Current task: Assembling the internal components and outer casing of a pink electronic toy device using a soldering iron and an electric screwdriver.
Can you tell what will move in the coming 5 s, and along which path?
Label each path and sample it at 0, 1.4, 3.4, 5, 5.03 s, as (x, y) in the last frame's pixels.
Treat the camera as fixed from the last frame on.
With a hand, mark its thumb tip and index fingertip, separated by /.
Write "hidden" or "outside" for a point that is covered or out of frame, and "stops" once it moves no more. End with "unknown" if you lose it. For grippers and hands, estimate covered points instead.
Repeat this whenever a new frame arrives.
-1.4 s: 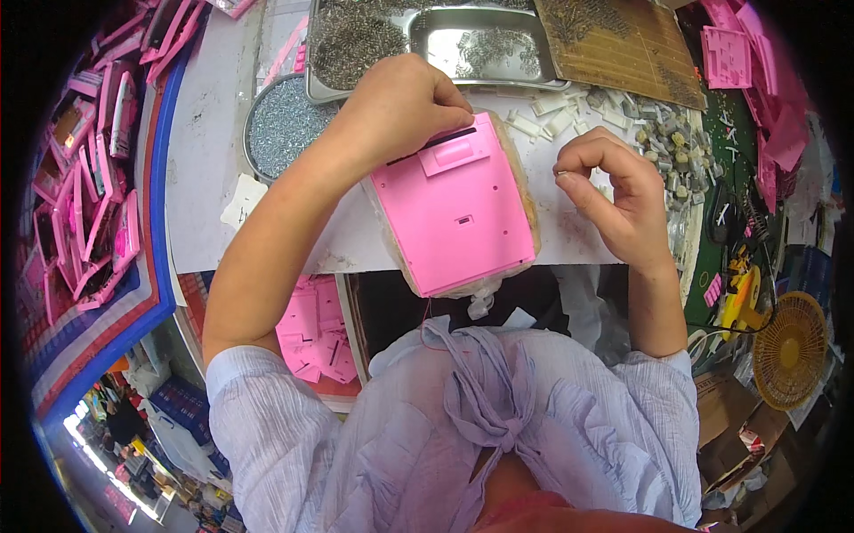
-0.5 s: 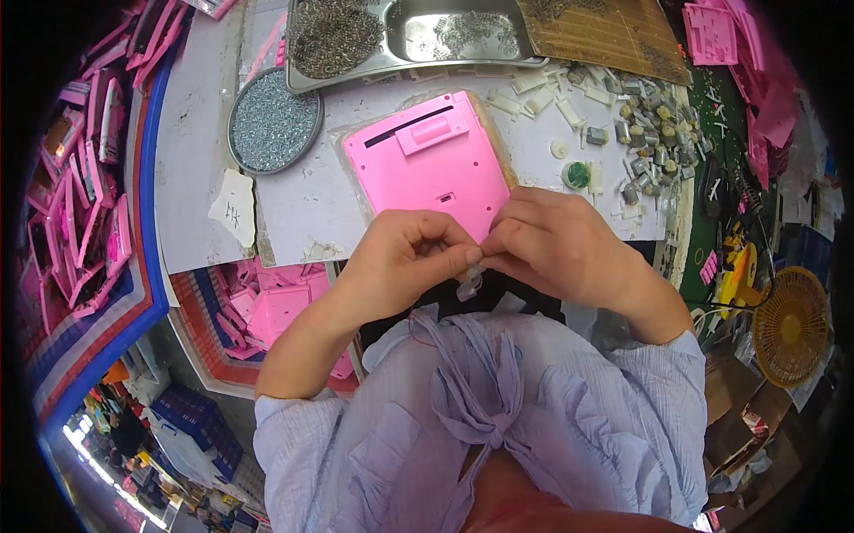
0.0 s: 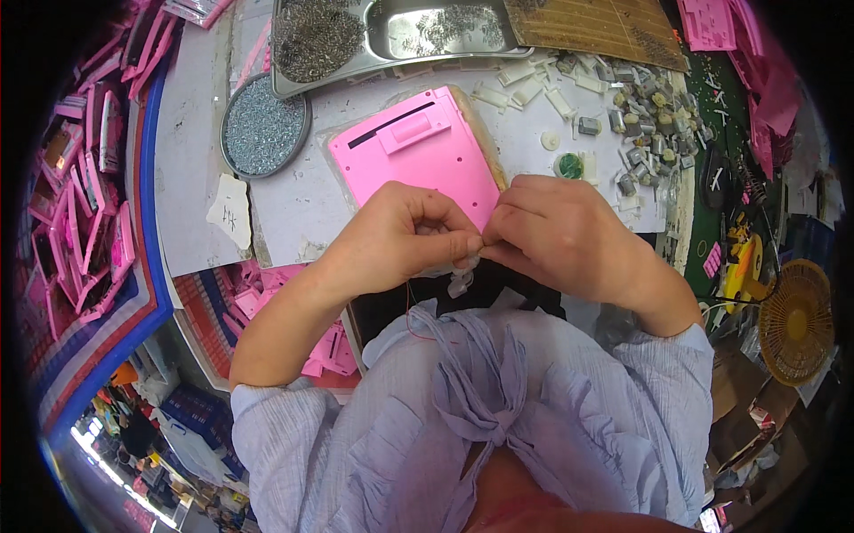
gray electric screwdriver: hidden hidden (405, 22) (670, 291) (675, 289)
left hand: (472, 241)/(471, 248) (466, 211)/(467, 213) (308, 161)/(302, 159) (440, 217)/(420, 213) (440, 218)/(421, 214)
right hand: (496, 250)/(501, 234) (481, 224)/(486, 208) unknown

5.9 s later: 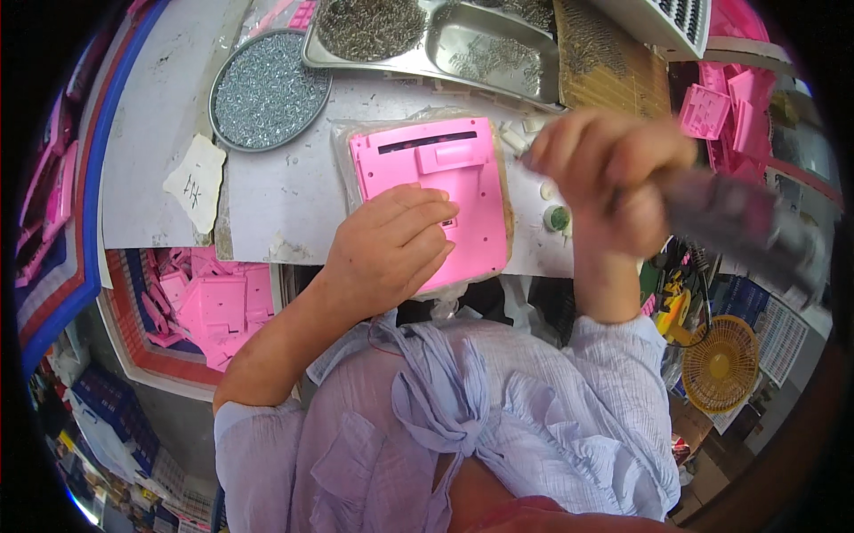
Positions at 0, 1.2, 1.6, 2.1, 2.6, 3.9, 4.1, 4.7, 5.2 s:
pink toy with closed back cover: (430, 197) (426, 201) (412, 208) stops
gray electric screwdriver: (714, 213) (657, 276) (647, 165) (558, 103) (569, 143) (613, 341) (605, 336) (549, 324) (537, 366)
left hand: (444, 245)/(430, 243) (406, 235)/(403, 225) (316, 146)/(294, 116) (282, 100)/(275, 102) (292, 110)/(284, 111) (366, 252)/(363, 248) (373, 263)/(364, 257) (343, 257)/(328, 263) (372, 262)/(362, 260)
right hand: (632, 206)/(611, 178) (606, 396)/(558, 279) (584, 239)/(509, 122) (325, 126)/(366, 102) (341, 169)/(379, 141) (502, 490)/(444, 341) (464, 477)/(418, 322) (357, 343)/(375, 281) (400, 418)/(369, 335)

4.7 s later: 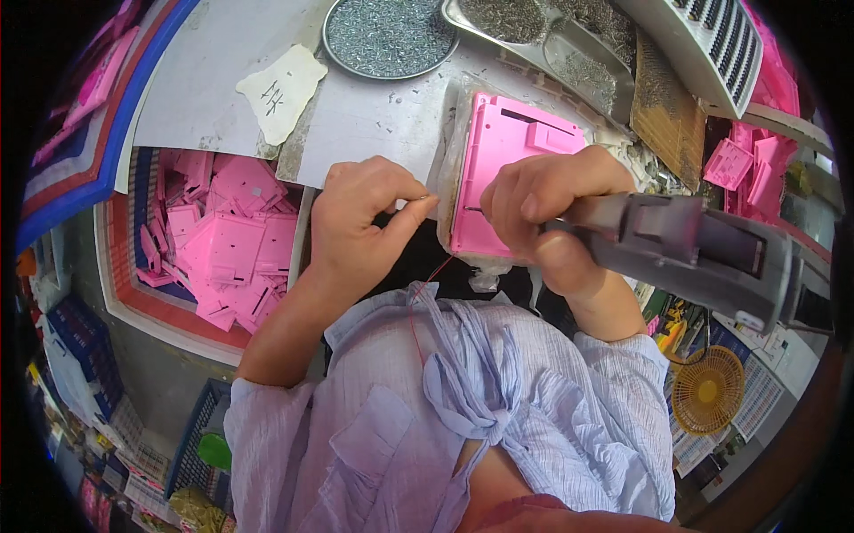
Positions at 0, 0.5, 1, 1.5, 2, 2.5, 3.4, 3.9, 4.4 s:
pink toy with closed back cover: (514, 167) (514, 167) (514, 167) (516, 180) (529, 179) (528, 182) (203, 288) hidden hidden
gray electric screwdriver: (681, 249) (681, 273) (677, 304) (576, 379) (726, 270) (727, 252) (743, 172) (761, 153) (761, 59)
left hand: (430, 203)/(416, 204) (451, 217)/(446, 211) (448, 229)/(450, 220) (490, 162)/(517, 144) (519, 205)/(537, 189) (507, 202)/(533, 186) (205, 305)/(214, 300) outside unknown
right hand: (525, 249)/(533, 204) (583, 314)/(570, 230) (564, 329)/(568, 268) (458, 330)/(480, 303) (689, 238)/(690, 208) (672, 213)/(666, 196) (726, 166)/(724, 127) (712, 165)/(740, 130) (639, 165)/(625, 134)

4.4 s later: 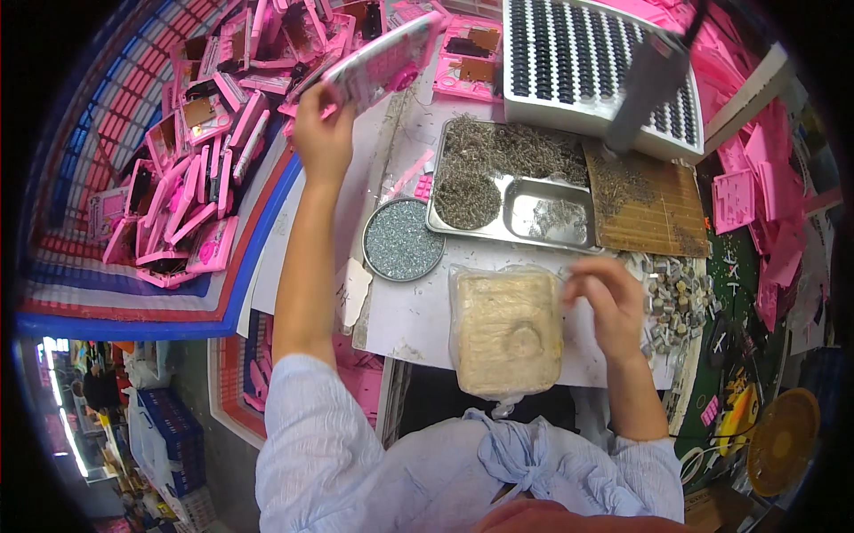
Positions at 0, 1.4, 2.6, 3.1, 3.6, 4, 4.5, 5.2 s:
open pink toy with circuit board: (380, 64) (506, 327) (503, 326) (510, 326) (507, 330) (507, 329) (509, 324) (512, 323)
left hand: (351, 100)/(329, 85) (516, 360)/(519, 321) (465, 390)/(467, 385) (460, 419)/(465, 407) (467, 396)/(472, 384) (462, 393)/(470, 380) (469, 387)/(469, 377) (470, 388)/(477, 374)
right hand: (584, 285)/(569, 264) (552, 330)/(551, 320) (499, 403)/(495, 369) (478, 394)/(479, 377) (670, 276)/(671, 260) (661, 106)/(662, 102) (678, 117)/(679, 108) (543, 367)/(540, 354)

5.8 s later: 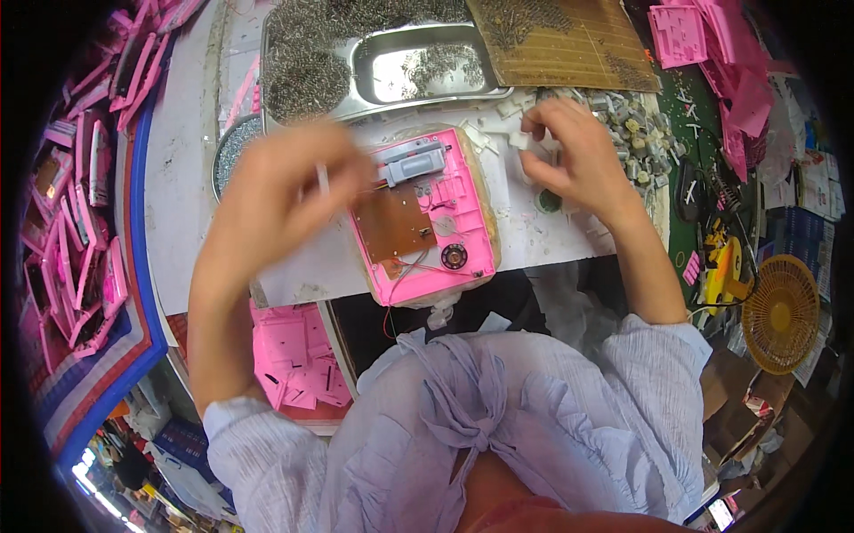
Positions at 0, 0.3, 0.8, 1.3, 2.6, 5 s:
white plastic plunger piece: (519, 139) (544, 177) (538, 188) (536, 189) (569, 243) hidden
left hand: (356, 186)/(363, 169) (387, 68)/(375, 66) (373, 44)/(370, 38) (385, 65)/(390, 60) (456, 242)/(449, 226) (498, 208)/(490, 195)
right hand: (528, 157)/(531, 133) (553, 194)/(561, 174) (545, 203)/(553, 183) (537, 206)/(541, 179) (568, 262)/(575, 231) (538, 214)/(542, 185)

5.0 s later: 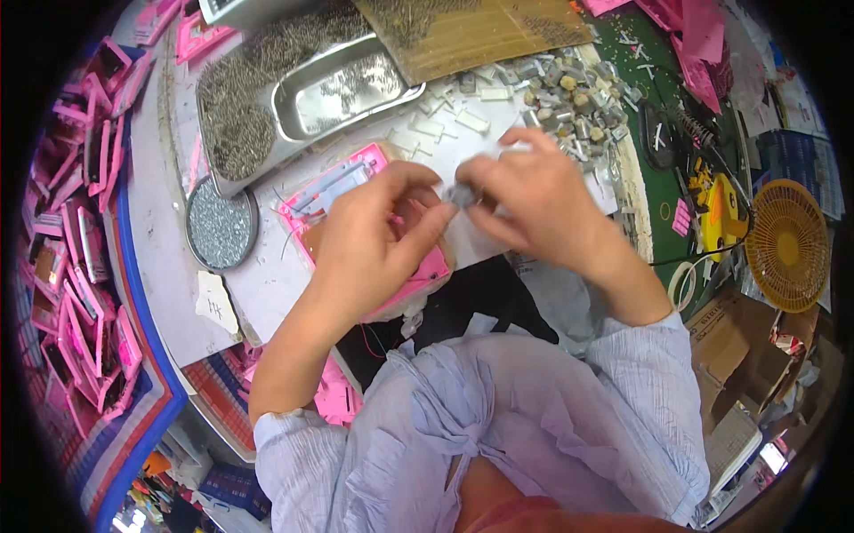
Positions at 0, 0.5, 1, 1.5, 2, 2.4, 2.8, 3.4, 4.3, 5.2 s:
small silver motor: (462, 195) (491, 204) (565, 151) (581, 169) (508, 181) (502, 178) (432, 247) (425, 265) (407, 260) (392, 197)
left hand: (431, 207)/(422, 197) (476, 200)/(472, 197) (526, 36)/(506, 29) (522, 31)/(503, 31) (535, 60)/(522, 47) (417, 267)/(417, 251) (421, 275)/(403, 250) (412, 277)/(404, 270) (384, 285)/(372, 270) (348, 262)/(341, 249)
right hand: (479, 202)/(473, 173) (502, 206)/(495, 177) (551, 175)/(558, 129) (564, 191)/(577, 149) (520, 190)/(506, 168) (518, 188)/(496, 161) (438, 272)/(411, 229) (428, 283)/(414, 234) (433, 267)/(411, 261) (408, 200)/(393, 181)

